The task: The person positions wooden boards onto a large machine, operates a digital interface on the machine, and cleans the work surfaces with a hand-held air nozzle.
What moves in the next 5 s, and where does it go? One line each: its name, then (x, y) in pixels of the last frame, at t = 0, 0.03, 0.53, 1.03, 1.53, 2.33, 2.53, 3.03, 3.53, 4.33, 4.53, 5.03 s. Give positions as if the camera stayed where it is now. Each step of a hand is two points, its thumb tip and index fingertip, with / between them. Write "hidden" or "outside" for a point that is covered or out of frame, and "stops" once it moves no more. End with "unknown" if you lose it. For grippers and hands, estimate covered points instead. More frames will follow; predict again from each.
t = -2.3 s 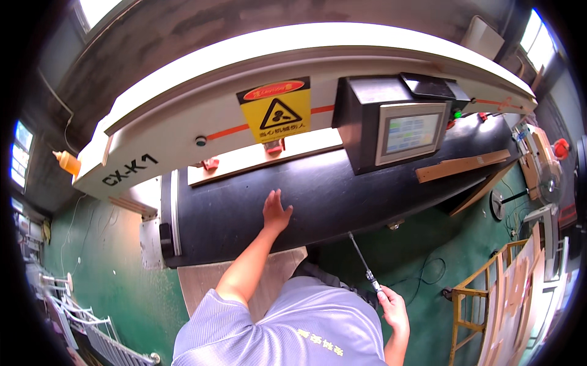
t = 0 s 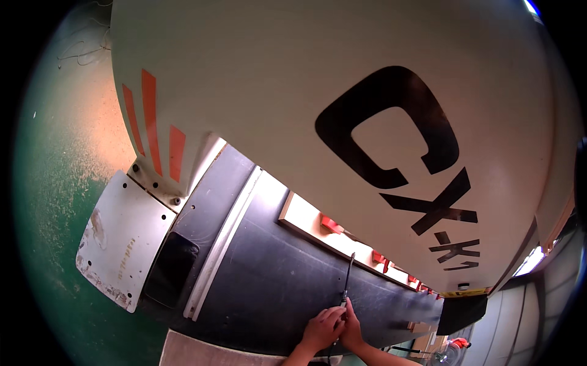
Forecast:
air blow gun with long nozzle: (344, 298) (344, 299) (377, 344) (422, 361) (430, 353) (379, 344) (373, 319) (370, 301) (375, 313) (379, 311) (377, 301) (381, 299)
left hand: (343, 322)/(343, 310) (343, 322)/(343, 310) (329, 313)/(333, 309) (346, 292)/(347, 281) (422, 257)/(411, 245) (432, 246)/(409, 244) (431, 257)/(415, 251) (426, 270)/(419, 266) (425, 272)/(421, 262) (429, 266)/(419, 258) (434, 264)/(419, 261) (428, 260)/(414, 259)
right hand: (335, 319)/(348, 299) (335, 320)/(348, 299) (376, 354)/(379, 340) outside/(415, 363) (426, 359)/(422, 356) (378, 352)/(374, 349) (373, 320)/(367, 320) (370, 303)/(365, 304) (375, 317)/(368, 316) (379, 313)/(373, 313) (377, 302)/(372, 302) (379, 301)/(374, 301)

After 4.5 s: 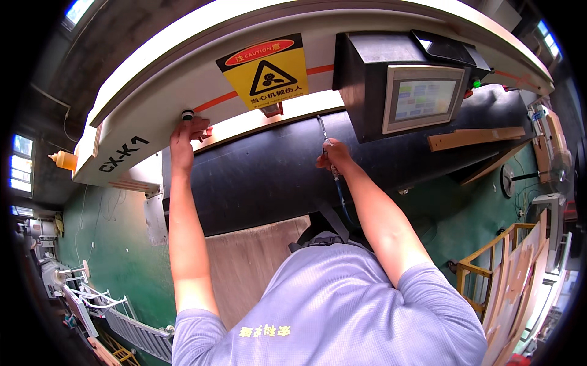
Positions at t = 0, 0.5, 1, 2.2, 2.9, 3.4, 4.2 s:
air blow gun with long nozzle: (327, 143) (332, 137) (332, 139) (301, 172) (389, 224) (389, 263) (375, 240)
left hand: (187, 120)/(200, 120) (189, 120)/(200, 121) (221, 162)/(222, 157) (271, 206)/(263, 183) (266, 198)/(252, 178) (291, 213)/(276, 189) (348, 198)/(343, 194)
right hand: (325, 144)/(323, 147) (327, 141)/(324, 144) (323, 140)/(322, 143) (307, 179)/(305, 180) (390, 233)/(386, 227) (390, 272)/(383, 263) (376, 252)/(363, 256)

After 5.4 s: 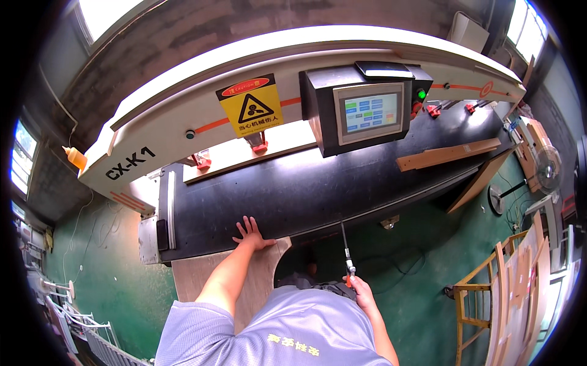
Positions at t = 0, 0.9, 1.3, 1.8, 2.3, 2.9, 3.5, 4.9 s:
air blow gun with long nozzle: (349, 264) (345, 262) (353, 261) (343, 263) (340, 265) (338, 266) (350, 268) (369, 266)
wide pale wooden board: (262, 152) (262, 152) (262, 152) (262, 152) (262, 152) (262, 152) (267, 157) (337, 158)
right hand: (351, 277)/(344, 278) (350, 274)/(344, 280) (354, 273)/(349, 280) (348, 275)/(343, 279) (346, 276)/(342, 283) (345, 277)/(341, 283) (358, 277)/(353, 279) (372, 275)/(362, 277)

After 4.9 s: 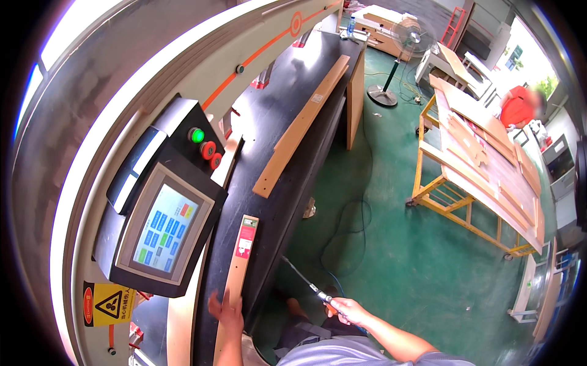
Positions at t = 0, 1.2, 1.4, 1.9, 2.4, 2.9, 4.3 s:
air blow gun with long nozzle: (323, 296) (304, 312) (303, 315) (324, 311) (331, 305) (327, 309) (294, 306)
wide pale wooden board: (189, 279) (189, 279) (189, 279) (189, 279) (189, 279) (195, 277) (156, 298)
wooden strip with white label: (303, 124) (208, 272) (202, 270) (214, 264) (179, 255) (187, 281) hidden
left hand: (242, 299)/(227, 287) outside (197, 365)/(175, 357) (208, 292)/(198, 279) (166, 279)/(162, 271) (193, 281)/(184, 274) (186, 270)/(169, 266)
right hand: (332, 301)/(327, 307) (316, 317)/(312, 319) (315, 321)/(311, 324) (335, 318)/(329, 319) (340, 314)/(335, 316) (339, 314)/(334, 317) (304, 317)/(301, 314)

